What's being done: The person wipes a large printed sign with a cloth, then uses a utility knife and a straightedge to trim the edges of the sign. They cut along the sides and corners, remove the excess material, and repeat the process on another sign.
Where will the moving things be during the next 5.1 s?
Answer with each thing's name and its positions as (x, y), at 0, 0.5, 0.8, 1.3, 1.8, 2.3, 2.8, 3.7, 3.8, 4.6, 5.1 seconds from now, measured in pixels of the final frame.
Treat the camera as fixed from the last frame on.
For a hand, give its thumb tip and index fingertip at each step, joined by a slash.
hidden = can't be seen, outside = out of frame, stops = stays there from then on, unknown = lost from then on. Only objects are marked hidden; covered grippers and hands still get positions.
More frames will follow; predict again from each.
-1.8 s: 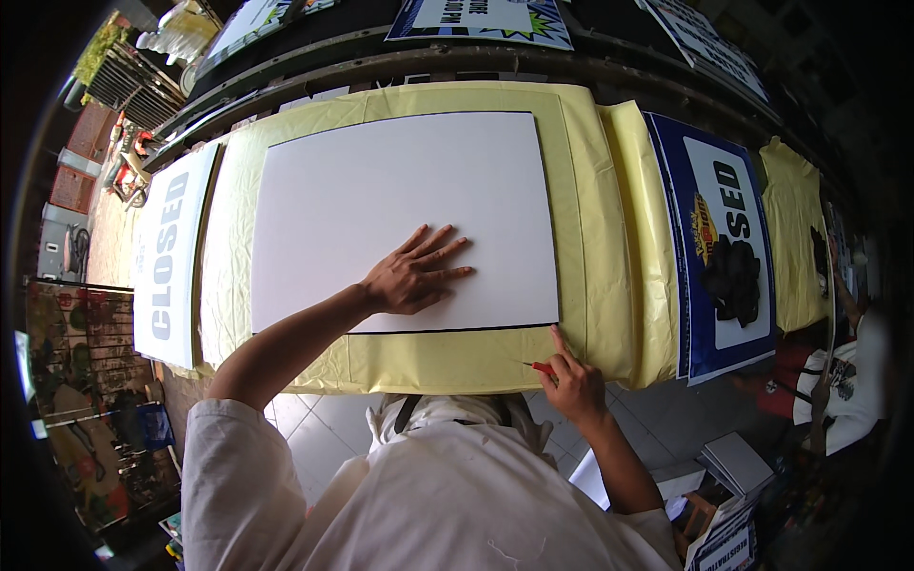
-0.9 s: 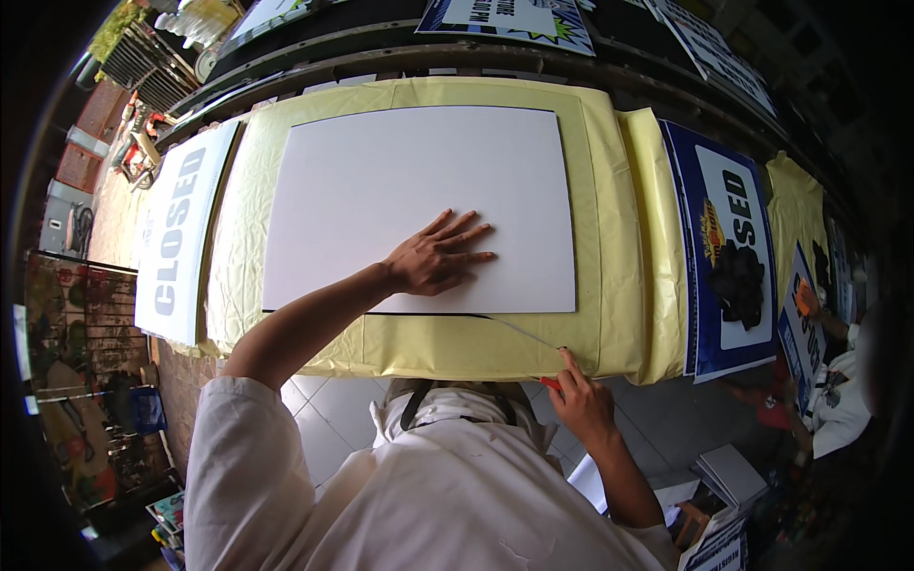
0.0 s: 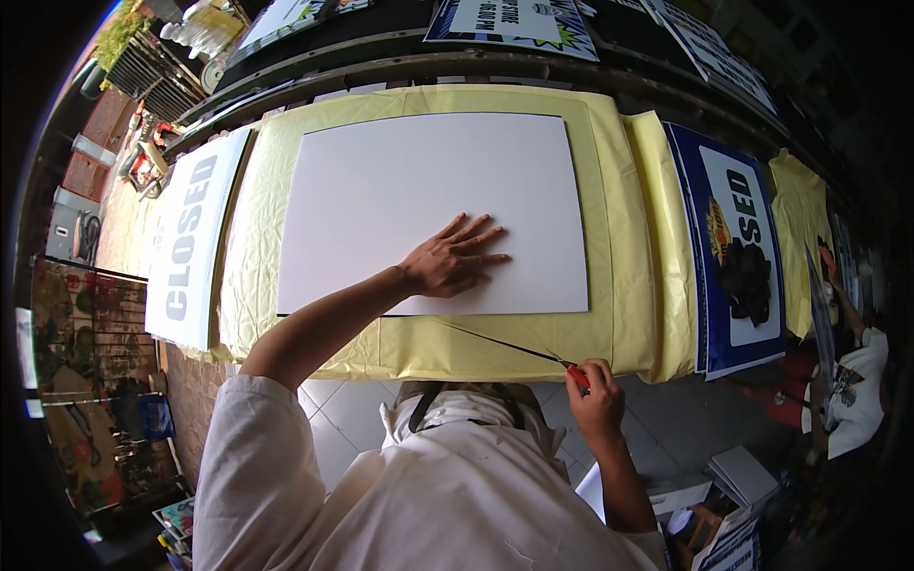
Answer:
large white-backed sign board: (434, 211) (434, 211) (434, 211) (434, 211) (434, 222) (393, 206) (377, 205) (380, 220) (373, 219) (381, 217) (387, 225)
red utility knife: (576, 374) (578, 366) (469, 373) (430, 321) (447, 399) (476, 422) (473, 422) (428, 400) (427, 398) (424, 372) (500, 398)
thin trimmed edge strip: (493, 340) (470, 333) stops
left hand: (481, 281)/(507, 258) (481, 275)/(502, 249) (435, 240)/(442, 227) (307, 251)/(309, 225) (334, 281)/(357, 230) (318, 292)/(323, 239) (329, 297)/(317, 249) (302, 279)/(271, 260) (283, 272)/(256, 256) (265, 246)/(243, 246) (257, 273)/(256, 280)
right hand: (570, 375)/(580, 371) (569, 376)/(580, 344) (482, 403)/(468, 347) (416, 320)/(416, 308) (436, 392)/(440, 378) (461, 419)/(461, 403) (456, 423)/(455, 407) (399, 401)/(408, 392) (394, 403)/(407, 390) (374, 372)/(402, 356) (438, 400)/(476, 377)

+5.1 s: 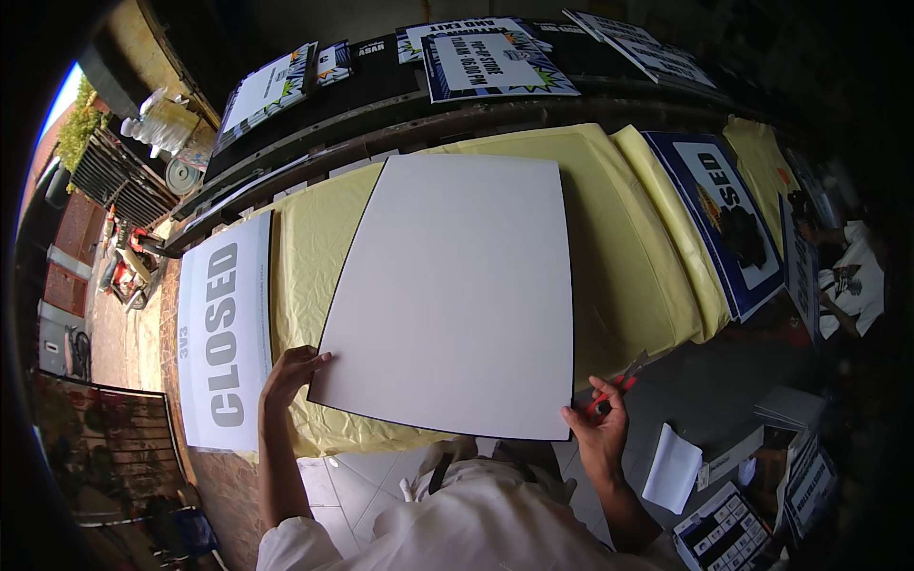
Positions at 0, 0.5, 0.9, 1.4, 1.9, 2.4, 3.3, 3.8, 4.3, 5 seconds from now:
large white-backed sign board: (457, 278) (464, 281) (450, 273) (440, 265) stops
red utility knife: (614, 388) (623, 327) (608, 310) (586, 339) (567, 336) (564, 322) (561, 320) (566, 337) (578, 372) (607, 328)
left hand: (331, 355)/(326, 364) (384, 390)/(372, 403) (366, 383)/(352, 394) (455, 337)/(437, 310) unknown
right hand: (562, 412)/(588, 381) (587, 359)/(600, 330) (575, 341)/(590, 316) (579, 362)/(596, 326) (563, 358)/(575, 328) (561, 340)/(568, 312) (559, 337)/(565, 308) (565, 355)/(571, 325) (578, 395)/(586, 364) (593, 342)/(606, 335)

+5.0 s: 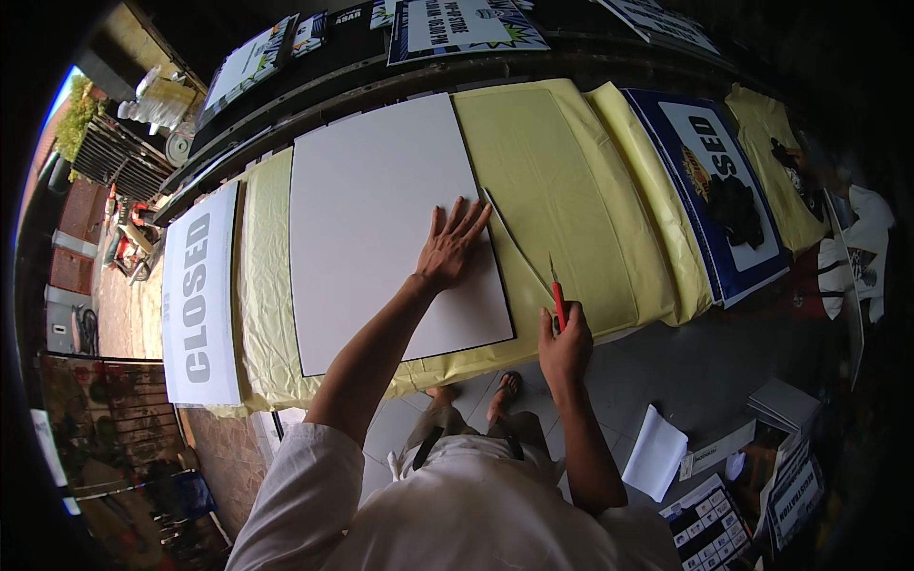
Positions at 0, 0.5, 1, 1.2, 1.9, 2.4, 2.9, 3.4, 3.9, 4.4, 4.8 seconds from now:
red utility knife: (558, 300) (531, 256) (601, 383) (610, 427) (630, 448) (727, 403) (703, 352) (535, 251) (280, 252) (270, 173) (280, 121)
thin trimmed edge strip: (521, 251) (518, 247) (542, 318) (557, 335) (596, 373) (645, 424) (569, 373) (312, 367) (194, 365) (180, 290) (187, 212)
left hand: (469, 248)/(484, 205) (483, 242)/(475, 200) (487, 245)/(476, 201) (486, 246)/(475, 201) (485, 249)/(491, 219) (620, 444)/(635, 419) (488, 395)/(483, 383) (238, 398)/(241, 389) (164, 376)/(174, 382) (152, 326)/(159, 331) (152, 247)/(155, 254)
right hand: (540, 314)/(558, 308) (533, 276)/(540, 270) (588, 392)/(597, 390) (599, 441)/(607, 438) (620, 463)/(630, 462) (661, 409)/(688, 413) (654, 352)/(672, 365) (486, 299)/(513, 294) (295, 319)/(296, 292) (276, 223)/(278, 200) (283, 158)/(286, 141)

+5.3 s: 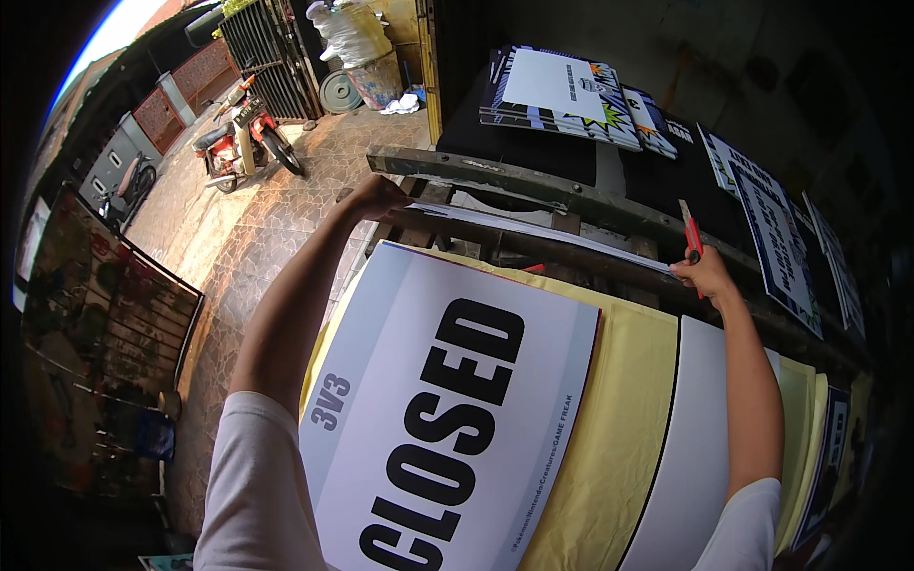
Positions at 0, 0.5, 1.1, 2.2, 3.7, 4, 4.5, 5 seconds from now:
large white-backed sign board: (707, 457) (707, 457) (707, 457) (663, 428) (670, 410) (659, 422) (652, 459) (691, 481)
red utility knife: (691, 236) (682, 233) (766, 462) outside outside outside (765, 545) (757, 528)
left hand: (402, 204)/(395, 206) (399, 206)/(375, 187) (273, 362)/(278, 350) (654, 313)/(645, 287) (658, 244)/(646, 239) (487, 348)/(474, 343) (503, 538)/(470, 534) (628, 524)/(616, 521)
right hand: (667, 268)/(683, 256) (658, 266)/(677, 253) (743, 460)/(744, 470) outside outside outside (757, 546)/(752, 551) (749, 536)/(762, 519)

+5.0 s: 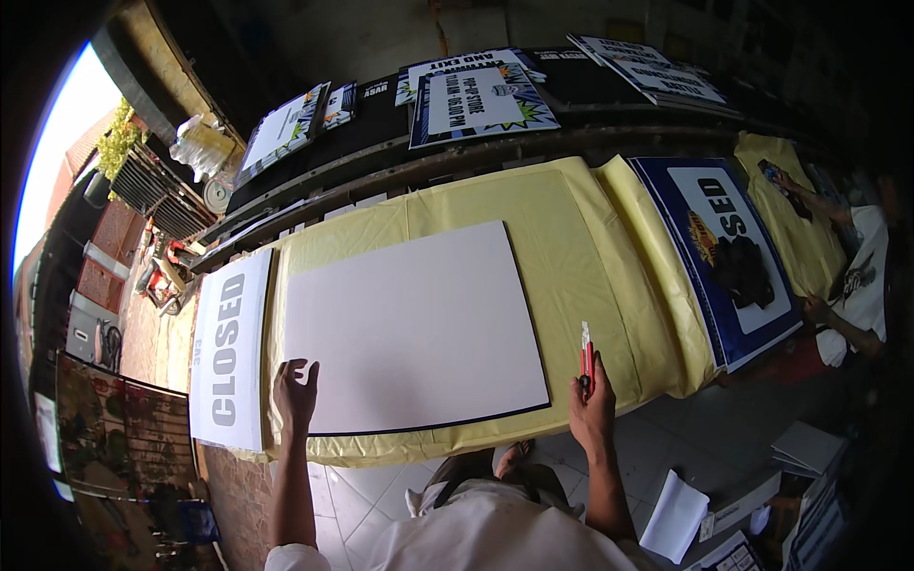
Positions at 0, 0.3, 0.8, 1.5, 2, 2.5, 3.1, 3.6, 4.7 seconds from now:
red utility knife: (587, 364) (547, 299) (512, 246) (511, 245) (514, 251) (518, 266) (526, 299) (535, 329) (557, 421)
left hand: (320, 365)/(307, 363) (464, 270)/(465, 260) (492, 247)/(498, 226) (492, 248)/(498, 225) (496, 248)/(500, 224) stops
right hand: (575, 379)/(594, 350) (537, 316)/(555, 289) (509, 259)/(517, 238) (508, 260)/(514, 236) (510, 265)/(515, 243) (516, 283)/(522, 258) (525, 316)/(532, 288) (533, 348)/(542, 318) (552, 445)/(562, 413)

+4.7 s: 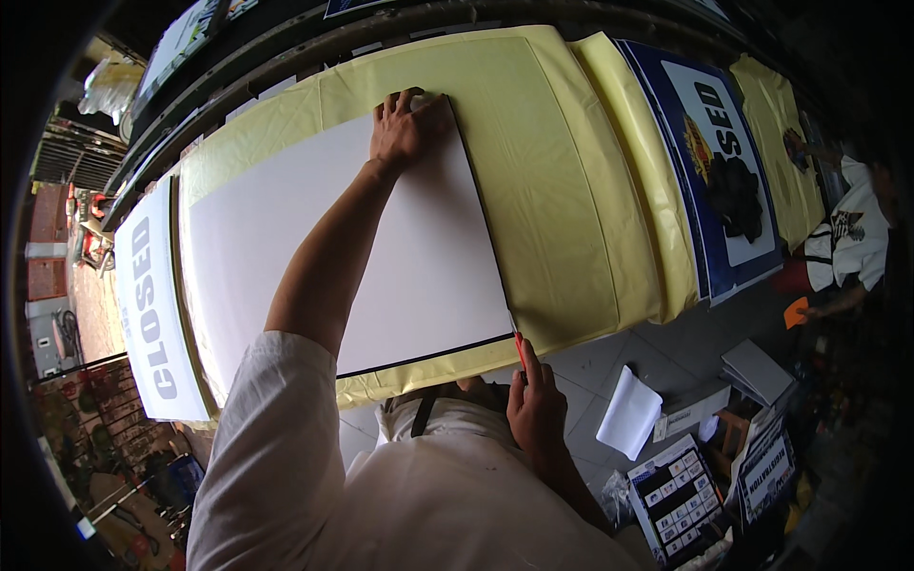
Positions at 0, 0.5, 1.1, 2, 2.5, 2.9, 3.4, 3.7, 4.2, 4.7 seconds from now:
red utility knife: (521, 350) (538, 404) (550, 179) (468, 111) (462, 115) (459, 114) (455, 112) (452, 98) (446, 82) (437, 64)
left hand: (442, 124)/(441, 95) (439, 123)/(438, 97) (445, 130)/(441, 104) (439, 137)/(440, 107) (439, 137)/(440, 116) (439, 137)/(440, 117) (441, 136)/(441, 113) (440, 137)/(443, 107) stops
right hand: (516, 378)/(528, 341) (533, 424)/(551, 389) (563, 191)/(557, 174) (472, 131)/(473, 109) (468, 133)/(464, 110) (465, 132)/(460, 108) (465, 130)/(459, 110) (461, 118)/(455, 100) (455, 96)/(450, 83) (442, 74)/(441, 62)

